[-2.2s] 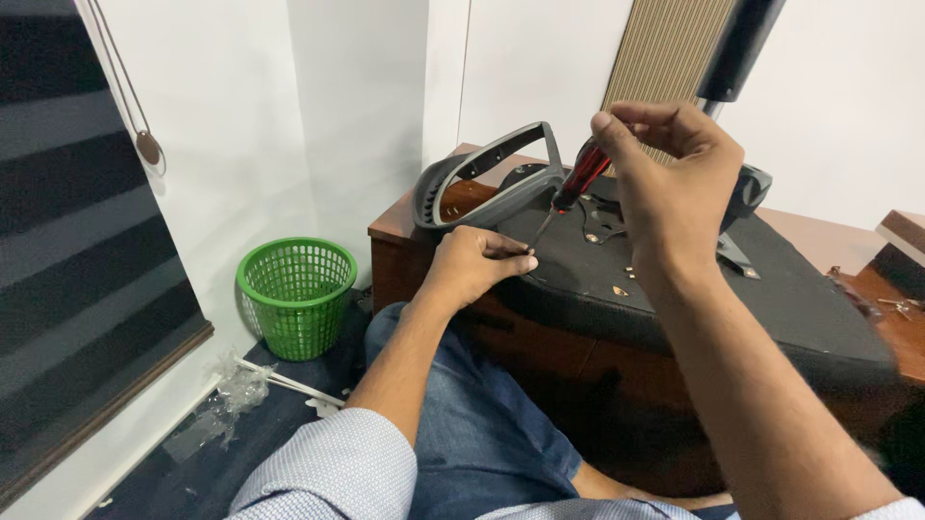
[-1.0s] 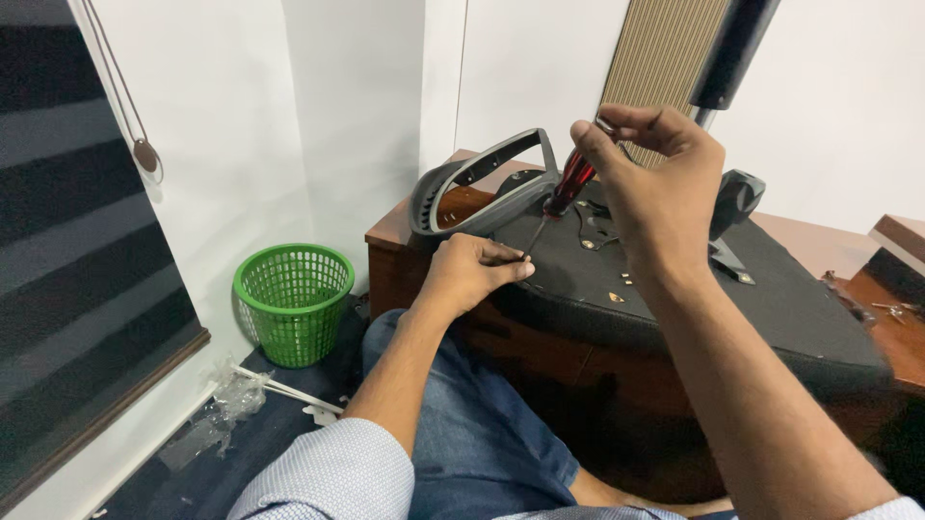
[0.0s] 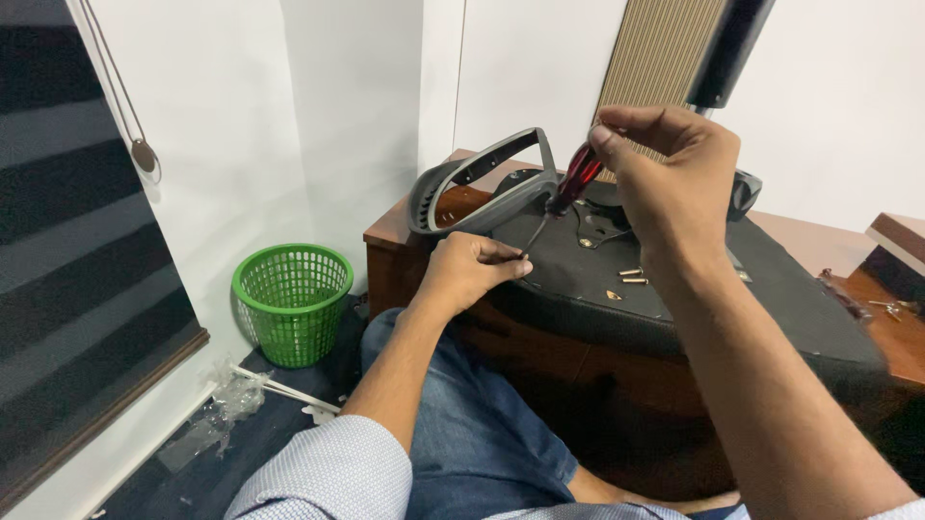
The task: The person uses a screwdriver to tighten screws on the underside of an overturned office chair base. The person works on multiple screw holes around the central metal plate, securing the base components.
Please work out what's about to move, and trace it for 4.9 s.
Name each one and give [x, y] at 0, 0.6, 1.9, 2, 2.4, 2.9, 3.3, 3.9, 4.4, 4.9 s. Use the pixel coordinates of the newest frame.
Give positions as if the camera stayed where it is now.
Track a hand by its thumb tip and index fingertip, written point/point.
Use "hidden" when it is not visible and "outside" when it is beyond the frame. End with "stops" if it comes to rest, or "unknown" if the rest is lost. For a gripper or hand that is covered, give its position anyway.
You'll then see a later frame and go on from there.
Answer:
right hand: [599, 135]/[600, 120] [591, 134]/[602, 128] [607, 135]/[613, 123] [606, 135]/[612, 121] [608, 137]/[615, 126] [609, 137]/[615, 127] [611, 138]/[616, 127] [613, 141]/[618, 130] [612, 139]/[620, 128] [619, 141]/[627, 130]

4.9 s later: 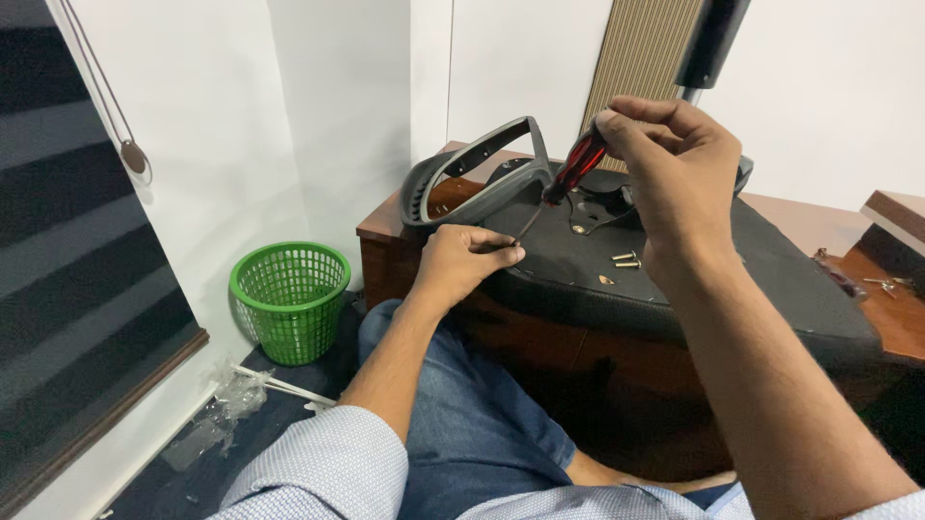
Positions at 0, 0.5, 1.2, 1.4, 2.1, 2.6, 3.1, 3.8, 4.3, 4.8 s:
right hand: [607, 123]/[615, 112] [586, 122]/[600, 116] [582, 121]/[604, 122] [592, 125]/[594, 115] [597, 125]/[604, 100] [594, 121]/[604, 108] [603, 128]/[616, 110] [609, 134]/[627, 114] [602, 123]/[612, 112] [595, 124]/[603, 118]

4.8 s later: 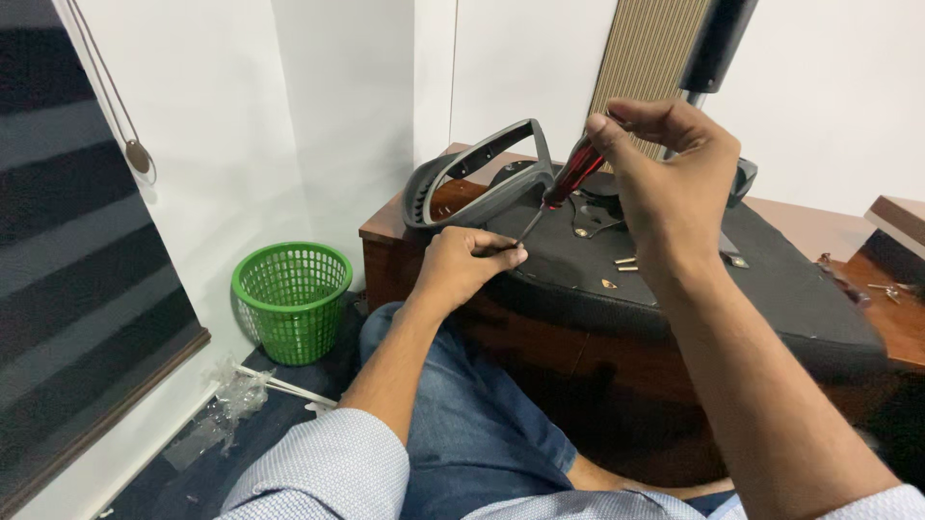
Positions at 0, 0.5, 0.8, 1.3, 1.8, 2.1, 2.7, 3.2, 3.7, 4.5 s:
right hand: [597, 127]/[605, 120] [580, 125]/[594, 119] [597, 124]/[601, 105] [599, 128]/[600, 110] [593, 124]/[596, 114] [591, 114]/[596, 106] [590, 114]/[592, 101] [595, 113]/[611, 91] [583, 116]/[590, 105] [591, 112]/[586, 95]

